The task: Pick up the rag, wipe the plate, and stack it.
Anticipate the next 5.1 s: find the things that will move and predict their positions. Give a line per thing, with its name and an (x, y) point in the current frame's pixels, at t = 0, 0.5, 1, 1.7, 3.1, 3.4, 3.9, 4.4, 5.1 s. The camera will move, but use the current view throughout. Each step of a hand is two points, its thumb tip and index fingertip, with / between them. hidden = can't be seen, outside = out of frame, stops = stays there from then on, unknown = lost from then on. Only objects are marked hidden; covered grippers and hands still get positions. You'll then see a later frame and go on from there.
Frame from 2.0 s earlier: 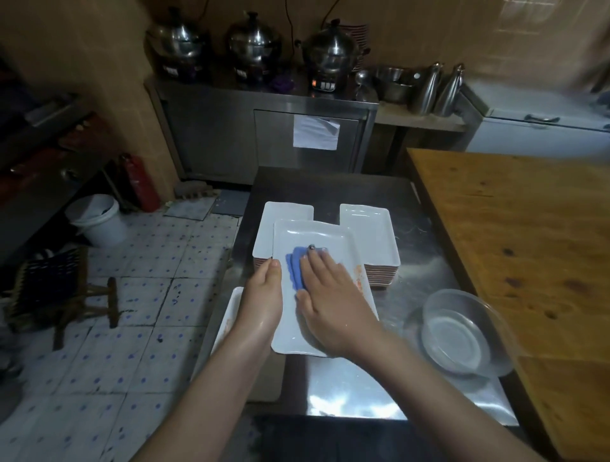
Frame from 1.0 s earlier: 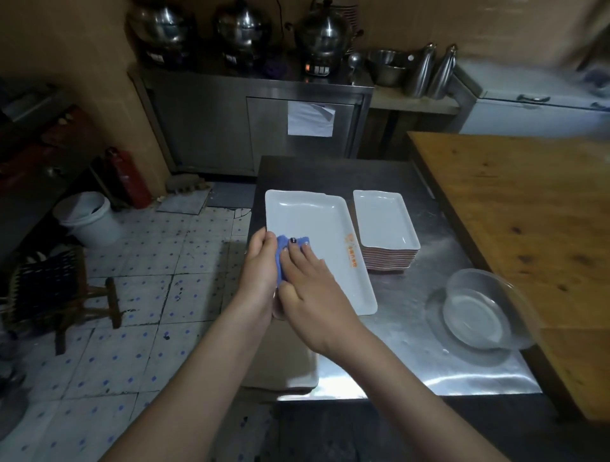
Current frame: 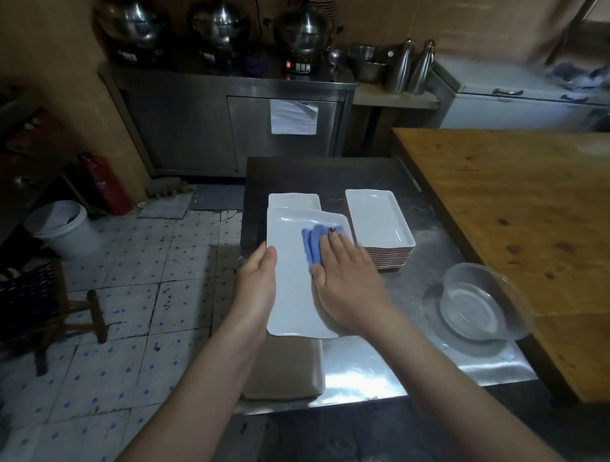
blue rag: (316, 241) (300, 222) (283, 261) (339, 239) (323, 227) (320, 219) (319, 200) (285, 266) (278, 244)
white rectangular plate: (307, 272) (317, 273) (309, 270) (295, 303) (286, 359) stops
white rectangular plate: (294, 201) (294, 201) (294, 201) (294, 201) (293, 227) (293, 226) (290, 216) (281, 256) (312, 285)
left hand: (272, 248)/(286, 246) (279, 242)/(281, 235) (266, 247)/(268, 237) (262, 276)/(269, 270) (282, 227)/(268, 228) (269, 223)/(270, 229) (264, 212)/(262, 214) (249, 246)/(249, 246) (265, 267)/(281, 264)
right hand: (314, 260)/(322, 228) (303, 239)/(306, 209) (286, 286)/(281, 251) (340, 248)/(346, 230) (327, 216)/(324, 207) (324, 208)/(319, 201) (323, 190)/(320, 179) (292, 254)/(288, 241) (283, 247)/(286, 217)

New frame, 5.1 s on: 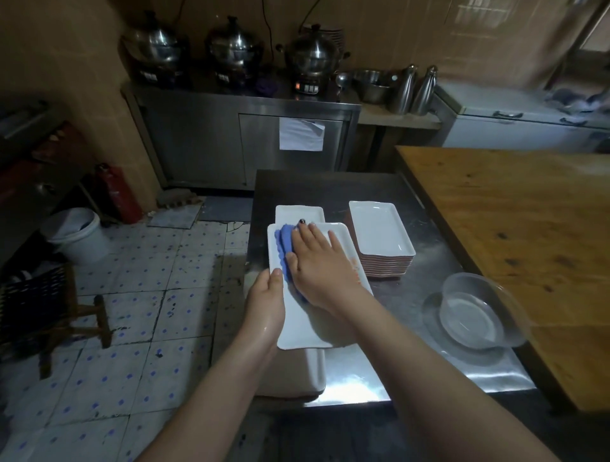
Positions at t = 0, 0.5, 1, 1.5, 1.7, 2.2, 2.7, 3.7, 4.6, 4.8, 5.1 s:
blue rag: (286, 246) (289, 247) (322, 242) (318, 230) (321, 238) (298, 215) (265, 274) (311, 251) (326, 269) (328, 286) (333, 303)
white rectangular plate: (316, 285) (328, 284) (315, 275) (312, 269) (310, 267) (313, 262) (303, 257) (306, 269) (300, 301) (301, 319) (289, 334)
left hand: (274, 265)/(288, 263) (286, 258)/(296, 252) (276, 253)/(291, 256) (279, 247)/(293, 249) (274, 244)/(289, 251) (275, 240)/(293, 243) (255, 242)/(266, 240) (262, 243)/(280, 249) (262, 276)/(276, 280) (265, 293)/(279, 292) (255, 313)/(264, 311)
right hand: (290, 249)/(294, 222) (292, 262)/(291, 233) (326, 248)/(333, 223) (320, 240)/(329, 217) (321, 248)/(334, 223) (297, 226)/(309, 204) (265, 288)/(265, 253) (313, 251)/(321, 224) (324, 256)/(336, 242) (328, 275)/(343, 253) (321, 291)/(343, 285)

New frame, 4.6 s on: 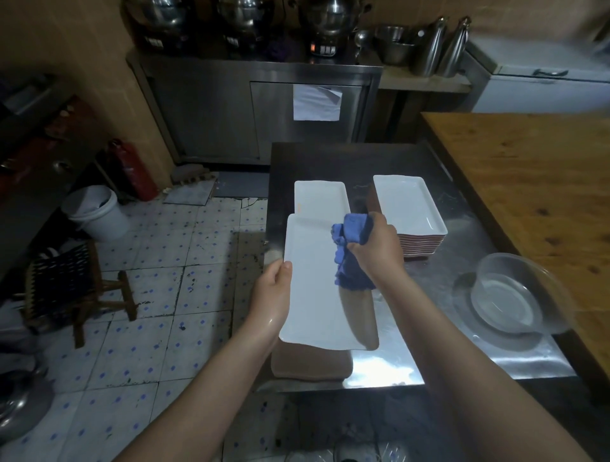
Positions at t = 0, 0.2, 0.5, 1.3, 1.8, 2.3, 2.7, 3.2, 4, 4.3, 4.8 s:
blue rag: (352, 250) (354, 268) (359, 285) (345, 271) (341, 230) (336, 202) (346, 203) (352, 191) (322, 242) (320, 247) (319, 211)
white rectangular plate: (324, 283) (324, 300) (310, 315) (312, 322) (308, 339) stops
white rectangular plate: (321, 199) (321, 199) (321, 199) (321, 199) (321, 199) (335, 155) (340, 149) (346, 135) (323, 189) (380, 225) (457, 228)
left hand: (285, 258)/(300, 263) (288, 276)/(303, 275) (277, 295)/(286, 293) (284, 312)/(280, 310) (290, 218)/(287, 225) (301, 210)/(296, 210) (293, 202)/(291, 207) (293, 190)/(291, 194) (276, 210)/(271, 213) (284, 214)/(302, 221) (315, 226)/(330, 227)
right hand: (350, 236)/(363, 220) (354, 256)/(370, 233) (346, 273)/(369, 266) (342, 256)/(339, 256) (339, 216)/(333, 216) (334, 190)/(325, 191) (345, 191)/(339, 193) (355, 177)/(347, 186) (313, 222)/(326, 203) (319, 232)/(321, 216) (325, 215)/(323, 188)

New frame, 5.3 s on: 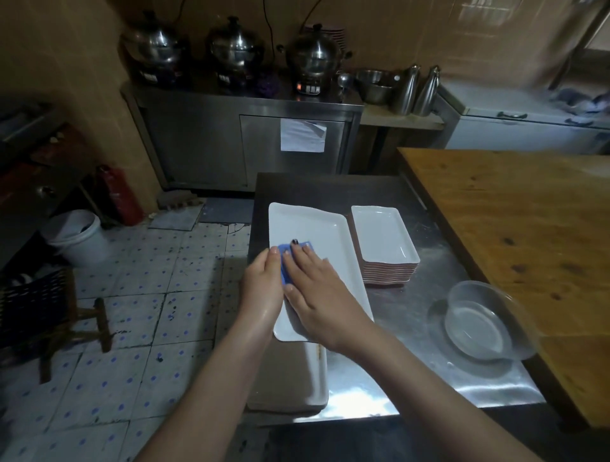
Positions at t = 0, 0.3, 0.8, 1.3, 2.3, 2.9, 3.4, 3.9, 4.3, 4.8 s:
blue rag: (287, 259) (302, 228) (298, 252) (272, 217) (319, 254) (278, 270) (308, 241) (296, 248) (319, 238) (340, 276)
white rectangular plate: (316, 271) (312, 276) (289, 255) (311, 267) (316, 284) (309, 268) (304, 268) (305, 274) (305, 282) (284, 332)
left hand: (273, 246)/(293, 251) (271, 251)/(288, 260) (252, 237)/(271, 247) (259, 241)/(279, 241) (277, 257)/(286, 272) (265, 240)/(279, 250) (266, 237)/(278, 250) (262, 246)/(277, 260) (264, 254)/(277, 266) (260, 303)/(266, 308)
right hand: (285, 281)/(282, 244) (303, 241)/(311, 212) (297, 266)/(310, 230) (270, 235)/(274, 202) (322, 258)/(328, 244) (278, 278)/(277, 251) (310, 254)/(318, 229) (293, 262)/(293, 238) (321, 248)/(329, 229) (336, 271)/(349, 254)

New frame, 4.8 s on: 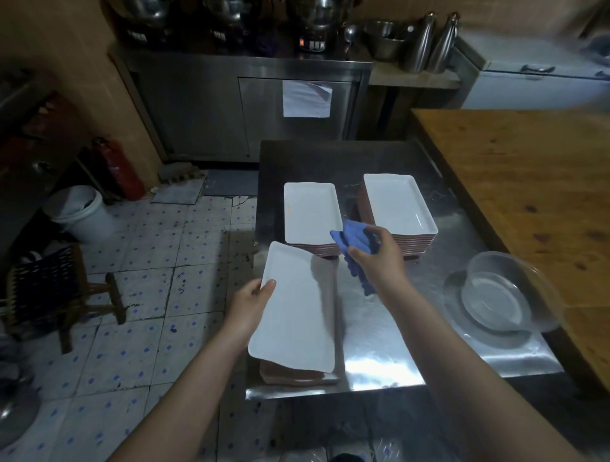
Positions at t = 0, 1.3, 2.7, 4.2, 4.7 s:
blue rag: (356, 250) (333, 203) (306, 271) (356, 264) (406, 281)
white rectangular plate: (296, 307) (294, 321) stops
white rectangular plate: (312, 212) (308, 221) (309, 258) (402, 315) (393, 301)
left hand: (272, 280)/(279, 284) (294, 209)/(283, 211) (268, 231)/(274, 235) (351, 277)/(379, 300) (358, 271)/(375, 282)
right hand: (352, 245)/(365, 226) (334, 192)/(333, 184) (299, 255)/(299, 227) (362, 270)/(354, 230) (408, 286)/(408, 245)

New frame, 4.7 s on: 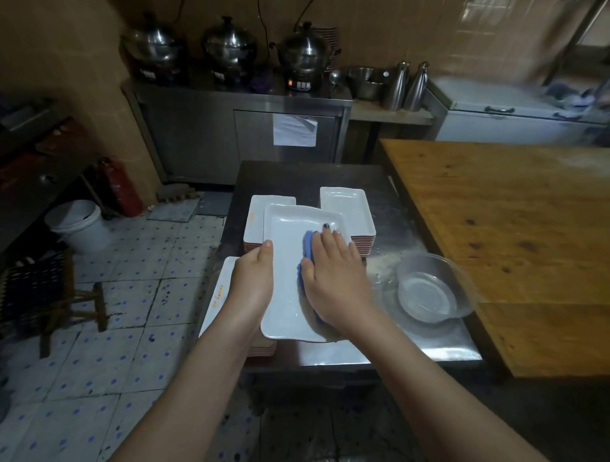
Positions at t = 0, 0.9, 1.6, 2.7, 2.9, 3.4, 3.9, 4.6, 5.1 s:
blue rag: (309, 251) (296, 242) (281, 244) (316, 280) (321, 264) (319, 262) (281, 280) (272, 261) (281, 231)
white rectangular plate: (305, 272) (316, 270) (310, 282) (296, 268) (300, 273) (269, 295) (241, 298) (253, 307) (248, 314)
left hand: (264, 237)/(283, 250) (269, 240)/(291, 251) (267, 244)/(279, 257) (259, 240)/(269, 255) (261, 245)/(270, 261) (235, 262)/(251, 277) (210, 274)/(219, 292) (221, 277)/(222, 277) (247, 223)/(246, 231)
right hand: (306, 253)/(314, 225) (296, 229)/(299, 201) (283, 246)/(287, 226) (312, 268)/(316, 250) (317, 251)/(330, 236) (328, 234)/(320, 239) (279, 264)/(281, 273) (266, 250)/(290, 242) (277, 224)/(299, 216)

